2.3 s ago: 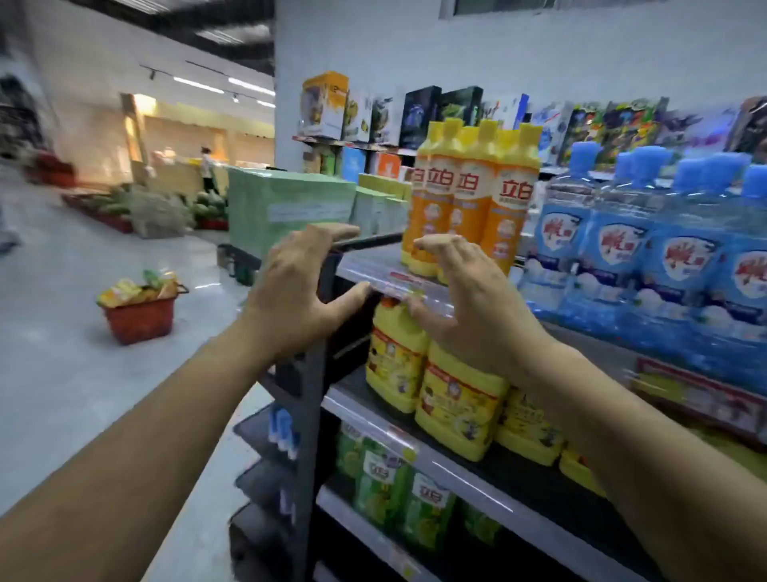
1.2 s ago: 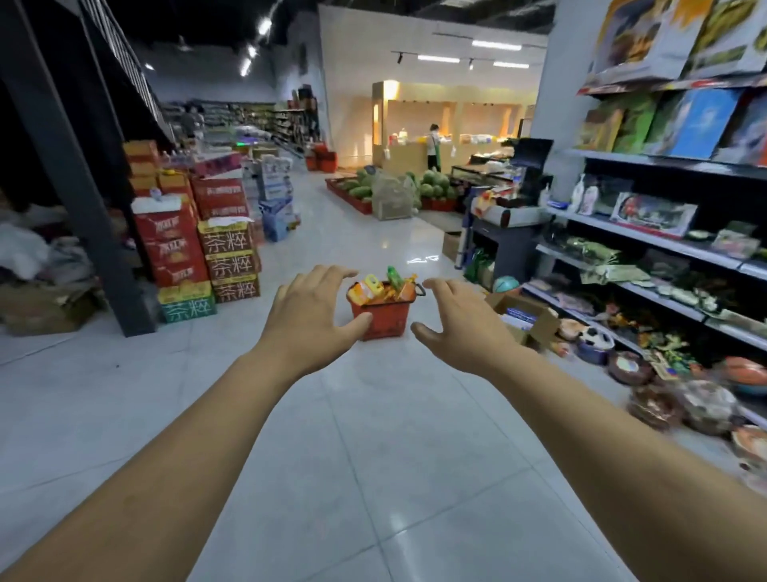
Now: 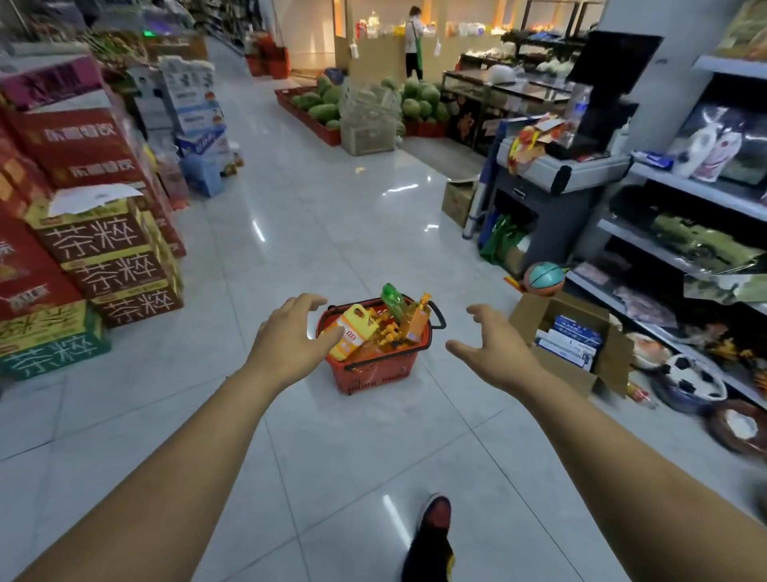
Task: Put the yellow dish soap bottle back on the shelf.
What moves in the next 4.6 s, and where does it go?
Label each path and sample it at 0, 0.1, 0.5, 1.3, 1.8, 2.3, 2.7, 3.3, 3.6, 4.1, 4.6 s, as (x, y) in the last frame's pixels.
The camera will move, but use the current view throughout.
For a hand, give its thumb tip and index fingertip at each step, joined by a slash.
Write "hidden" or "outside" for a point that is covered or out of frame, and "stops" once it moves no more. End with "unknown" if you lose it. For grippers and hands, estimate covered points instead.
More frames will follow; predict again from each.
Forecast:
red shopping basket: (375, 352) (375, 352) (375, 352) (373, 360) (373, 376) (379, 377) (350, 384) (232, 496) outside outside outside
yellow dish soap jug: (350, 332) (350, 332) (350, 332) (350, 332) (348, 338) (342, 341) (312, 366) (208, 517) outside outside hidden
orange dish soap pump bottle: (417, 320) (417, 320) (417, 320) (417, 320) (413, 318) (406, 307) (358, 298) (174, 385) (40, 527) outside hidden
green dish soap pump bottle: (394, 302) (394, 302) (394, 302) (394, 302) (394, 306) (381, 294) (316, 292) (102, 430) outside outside hidden
left hand: (344, 327)/(326, 302) (349, 297)/(333, 280) (344, 255)/(333, 255) (317, 322)/(312, 335) (323, 330)/(326, 337) (312, 340)/(315, 353) (278, 386)/(288, 401) outside outside outside unknown
right hand: (443, 340)/(468, 309) (440, 310)/(462, 287) (426, 258)/(440, 250) (429, 298)/(427, 306) (422, 303)/(417, 311) (408, 292)/(403, 296) (342, 272)/(347, 288) (129, 379)/(147, 390) outside outside unknown

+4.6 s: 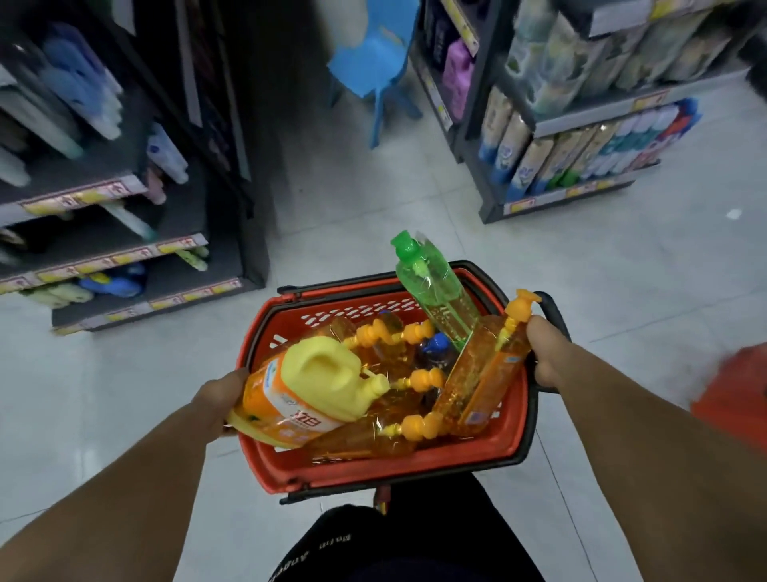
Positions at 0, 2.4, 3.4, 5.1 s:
red shopping basket: (388, 384) outside (261, 31) (267, 102)
yellow dish soap jug: (306, 392) (250, 32) (281, 69) (281, 134)
orange dish soap pump bottle: (485, 372) outside outside (257, 63)
green dish soap pump bottle: (436, 288) outside (213, 13) (221, 80)
left hand: (251, 369)/(255, 389) (227, 46)/(249, 58) (265, 80)/(283, 86) (268, 145)/(277, 146)
right hand: (520, 326)/(499, 335) outside outside/(237, 1) (234, 64)/(244, 75)

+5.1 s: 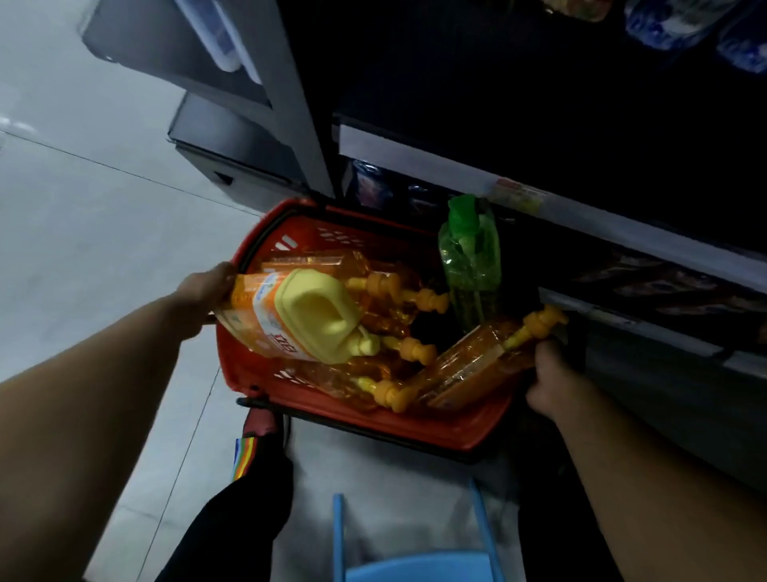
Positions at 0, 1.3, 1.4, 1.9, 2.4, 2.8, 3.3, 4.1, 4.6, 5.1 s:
red shopping basket: (378, 330) (217, 318) (219, 331) (214, 343) (219, 331) (213, 302) (186, 308) (149, 399) (151, 386) (165, 376)
yellow dish soap jug: (297, 316) (84, 276) (85, 294) (73, 303) (77, 290) (75, 259) (40, 300) (50, 445) (57, 435) (92, 420)
orange dish soap pump bottle: (477, 365) (266, 332) (264, 345) (262, 350) (266, 345) (258, 322) (241, 302) (191, 345) (185, 327) (177, 305)
green dish soap pump bottle: (470, 262) (244, 256) (244, 279) (230, 294) (235, 282) (226, 238) (174, 226) (66, 357) (66, 342) (64, 338)
left hand: (236, 266)/(244, 285) (148, 323)/(146, 318) (160, 338)/(151, 323) (101, 361)/(92, 341) (97, 371)/(85, 357) (41, 305)/(21, 316) (50, 366)/(51, 370) (110, 487)/(115, 501) (108, 485)/(81, 508) (152, 476)/(129, 496)
right hand: (523, 319)/(514, 331) (324, 290)/(314, 289) (322, 304)/(317, 299) (334, 312)/(327, 302) (322, 309)/(320, 292) (325, 299)/(318, 289) (293, 259)/(290, 240) (243, 263)/(264, 257) (261, 272)/(271, 252) (250, 235)/(263, 217)

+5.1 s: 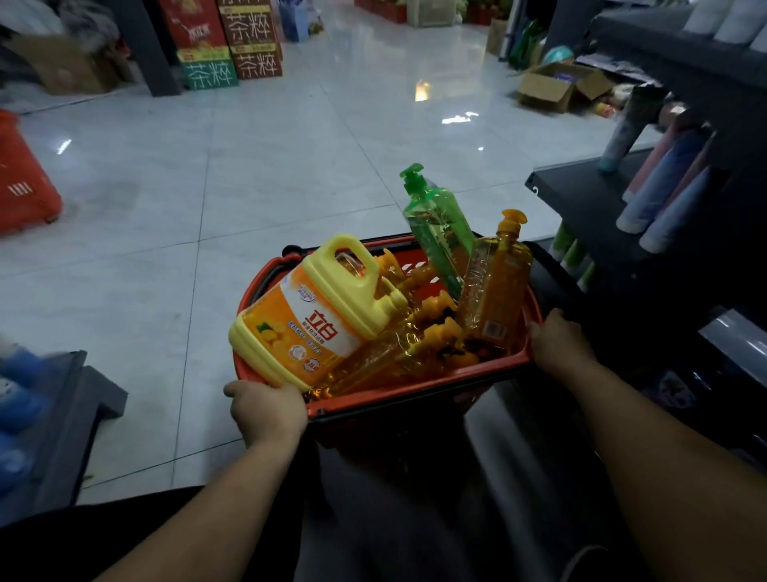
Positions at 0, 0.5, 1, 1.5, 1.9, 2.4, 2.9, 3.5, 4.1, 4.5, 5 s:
yellow dish soap jug: (315, 317) (319, 317) (326, 317) (322, 313) (307, 253) (407, 196) (342, 169) hidden hidden hidden hidden
orange dish soap pump bottle: (495, 290) (504, 293) (506, 276) stops
green dish soap pump bottle: (440, 232) (445, 231) (448, 218) stops
left hand: (279, 397)/(251, 391) (280, 389)/(247, 401) (326, 309)/(301, 262) (342, 317)/(318, 291) (304, 247)/(303, 243) (411, 254)/(363, 203) (297, 203)/(369, 205) (543, 119)/(517, 119) unknown
right hand: (536, 322)/(551, 325) (534, 332)/(567, 328) (396, 334)/(401, 318) (383, 323)/(404, 302) (339, 281)/(368, 262) (396, 202)/(427, 199) (410, 196)/(412, 203) (725, 65)/(675, 85) unknown

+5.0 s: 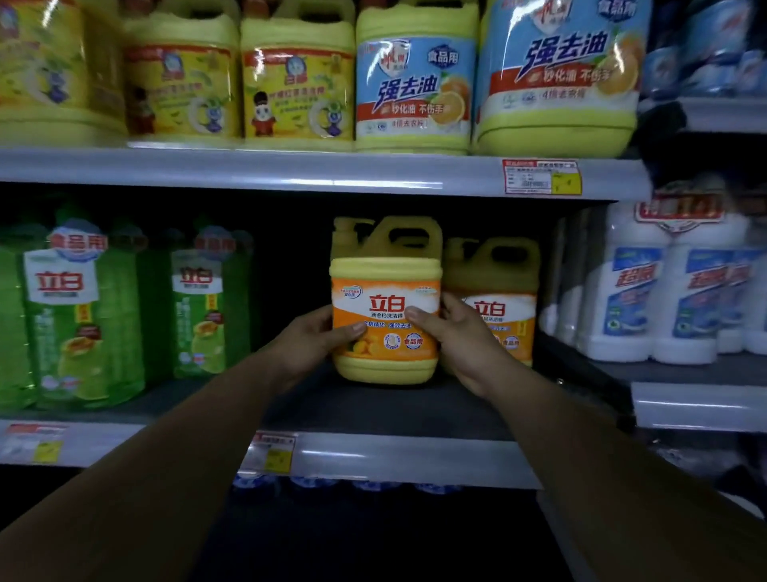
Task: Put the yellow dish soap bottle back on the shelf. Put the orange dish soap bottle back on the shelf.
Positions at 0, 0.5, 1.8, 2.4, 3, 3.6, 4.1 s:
yellow dish soap jug: (386, 302) (381, 307) (327, 337) hidden hidden hidden hidden
left hand: (365, 326)/(368, 309) (363, 353)/(352, 336) outside outside outside outside outside
right hand: (405, 309)/(410, 295) (404, 348)/(416, 349) (16, 456)/(70, 369) outside outside outside outside

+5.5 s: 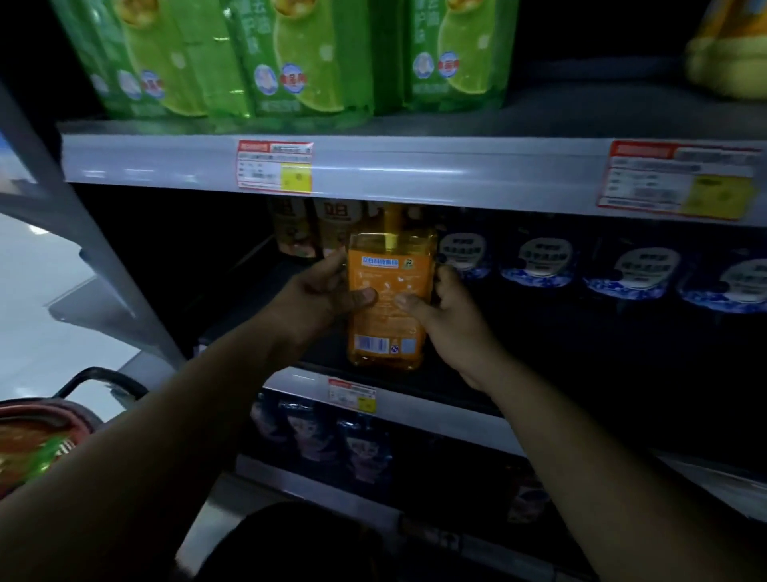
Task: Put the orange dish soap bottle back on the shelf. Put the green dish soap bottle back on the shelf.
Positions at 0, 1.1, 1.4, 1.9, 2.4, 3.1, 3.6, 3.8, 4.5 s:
orange dish soap pump bottle: (389, 296) (259, 242) (262, 238) (258, 251) (271, 248) (269, 236) (238, 249) (238, 249) hidden
green dish soap pump bottle: (48, 458) (48, 458) (48, 458) (48, 458) (48, 458) (48, 458) (48, 458) (48, 458) outside
left hand: (369, 298)/(374, 264) (243, 299)/(250, 277) (251, 291)/(259, 265) (282, 299)/(268, 265) (269, 286)/(254, 265) (266, 287)/(268, 259) (169, 363)/(162, 328) outside outside
right hand: (399, 294)/(412, 271) (283, 282)/(296, 275) (291, 289)/(297, 268) (299, 297)/(297, 260) (285, 286)/(307, 258) (293, 298)/(302, 254) (215, 339)/(227, 290) (70, 407)/(87, 343) outside

